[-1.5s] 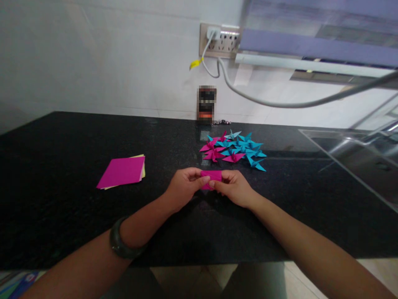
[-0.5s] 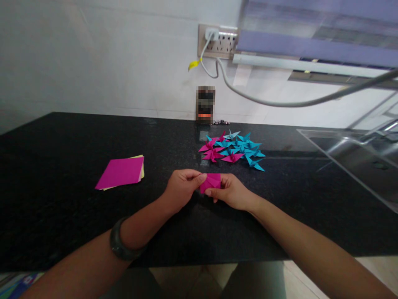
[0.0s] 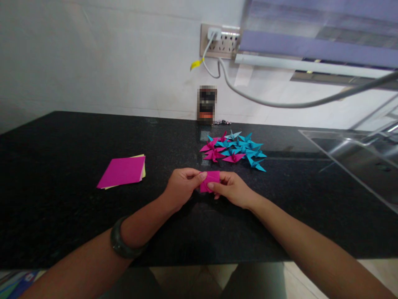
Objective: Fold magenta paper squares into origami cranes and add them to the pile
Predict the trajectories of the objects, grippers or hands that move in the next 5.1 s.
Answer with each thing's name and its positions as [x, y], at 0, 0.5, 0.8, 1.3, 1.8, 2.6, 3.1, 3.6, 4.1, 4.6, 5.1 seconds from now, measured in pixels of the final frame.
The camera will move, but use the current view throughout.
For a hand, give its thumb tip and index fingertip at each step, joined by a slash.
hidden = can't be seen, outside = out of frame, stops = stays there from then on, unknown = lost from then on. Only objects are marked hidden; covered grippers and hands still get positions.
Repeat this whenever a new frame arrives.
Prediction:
partly folded magenta origami paper: [210, 181] [208, 180] [210, 179] [210, 180] [210, 180] [211, 173] [208, 173] [209, 169] [208, 171] [208, 173] [207, 174]
left hand: [208, 174]/[207, 180] [207, 172]/[205, 179] [209, 174]/[206, 179] [213, 181]/[206, 182] [214, 182]/[206, 182] [204, 165]/[205, 177] [204, 167]/[209, 173] [208, 172]/[212, 171] [212, 175]/[212, 172] stops
right hand: [207, 187]/[205, 186] [210, 189]/[211, 191] [207, 186]/[209, 192] [208, 189]/[209, 191] [207, 191]/[208, 194] [218, 176]/[213, 175] [210, 186]/[207, 183] [217, 177]/[215, 179] [215, 182]/[212, 185] [215, 183]/[213, 189] [213, 185]/[211, 190]

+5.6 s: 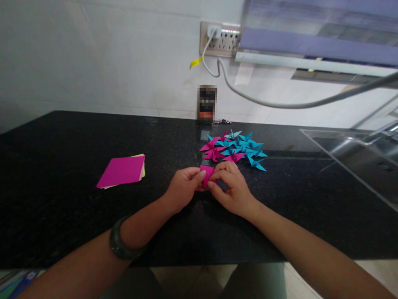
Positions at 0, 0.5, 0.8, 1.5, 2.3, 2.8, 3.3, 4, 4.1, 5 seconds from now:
partly folded magenta origami paper: [207, 176] [210, 183] [211, 183] [212, 186] [212, 186] [212, 187] [212, 188] [212, 191] [213, 192] [215, 193]
left hand: [210, 172]/[212, 178] [211, 176]/[213, 181] [211, 173]/[213, 182] [213, 178]/[215, 186] [211, 181]/[214, 185] [211, 181]/[214, 187] [212, 182]/[213, 187] [213, 183]/[213, 191] [214, 184]/[213, 192] [217, 191]/[217, 191]
right hand: [212, 183]/[211, 182] [211, 177]/[211, 177] [213, 175]/[214, 177] [213, 174]/[213, 176] [214, 174]/[211, 177] [213, 175]/[211, 177] [214, 174]/[212, 178] [211, 177]/[214, 180] stops

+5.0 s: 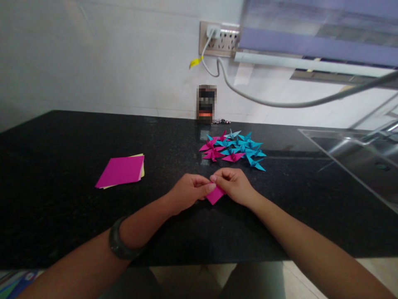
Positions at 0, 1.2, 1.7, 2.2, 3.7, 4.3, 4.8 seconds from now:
partly folded magenta origami paper: [215, 193] [208, 181] [209, 184] [208, 187] stops
left hand: [216, 190]/[216, 191] [207, 174]/[209, 175] [208, 175]/[210, 177] [210, 176]/[211, 179] [210, 173]/[208, 176] [208, 174]/[206, 177] [208, 176]/[205, 179]
right hand: [211, 176]/[214, 183] [217, 181]/[207, 177] [217, 186]/[207, 183] [217, 188]/[207, 186] [207, 182]/[214, 187] [210, 179]/[212, 186] [207, 183]/[215, 192]

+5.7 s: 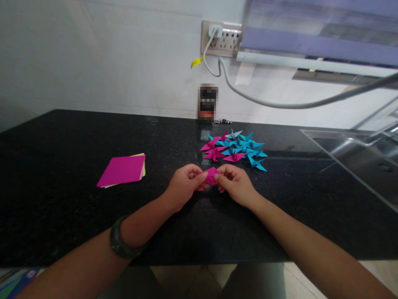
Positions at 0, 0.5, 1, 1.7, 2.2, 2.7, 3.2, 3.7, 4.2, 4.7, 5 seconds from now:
partly folded magenta origami paper: [211, 176] [212, 173] [212, 179] [211, 182] [212, 185] [210, 181] [212, 186] [210, 185] [209, 187] [209, 187] [213, 188]
left hand: [211, 175]/[204, 177] [214, 180]/[209, 182] [212, 178]/[207, 177] [212, 179]/[207, 175] [213, 182]/[209, 177] [211, 178]/[205, 174] [211, 181]/[208, 178] [213, 177]/[208, 181] [211, 179]/[209, 183] stops

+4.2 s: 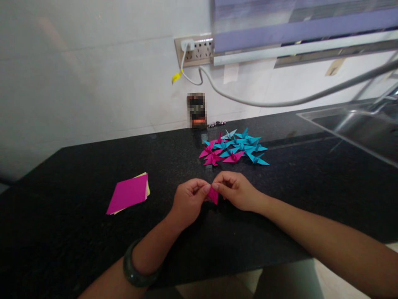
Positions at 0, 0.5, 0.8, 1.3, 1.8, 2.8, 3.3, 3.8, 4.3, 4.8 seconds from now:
partly folded magenta origami paper: [212, 194] [212, 195] [216, 195] [214, 195] [212, 182] [210, 187] [208, 181] [210, 178] [208, 175] [212, 184]
left hand: [213, 187]/[211, 190] [212, 188]/[211, 193] [214, 188]/[211, 193] [211, 188]/[211, 195] [217, 193]/[216, 192] [219, 193]/[208, 173] [214, 187]/[210, 178] [208, 180]/[212, 180] [206, 178]/[210, 175] [208, 178]/[214, 183]
right hand: [213, 186]/[216, 190] [215, 186]/[217, 192] [213, 187]/[218, 193] [213, 185]/[218, 195] [217, 178]/[215, 181] [213, 183]/[214, 183] [214, 179]/[217, 182] [219, 176]/[216, 172] [217, 180]/[207, 169] [214, 183]/[211, 183]

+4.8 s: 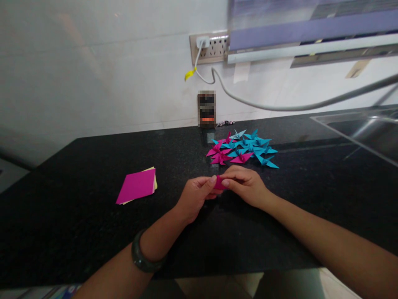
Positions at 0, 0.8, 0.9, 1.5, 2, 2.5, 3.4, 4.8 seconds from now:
left hand: [217, 176]/[222, 182] [216, 176]/[222, 187] [216, 175]/[222, 187] [216, 176]/[222, 185] [224, 191]/[222, 179] [219, 183]/[220, 176] [213, 175]/[221, 180] [220, 179]/[222, 190]
right hand: [223, 181]/[219, 181] [223, 180]/[227, 191] [223, 181]/[228, 192] [225, 180]/[222, 179] [221, 181]/[218, 182] [222, 185]/[219, 190] [222, 188]/[218, 196] [223, 182]/[219, 182]

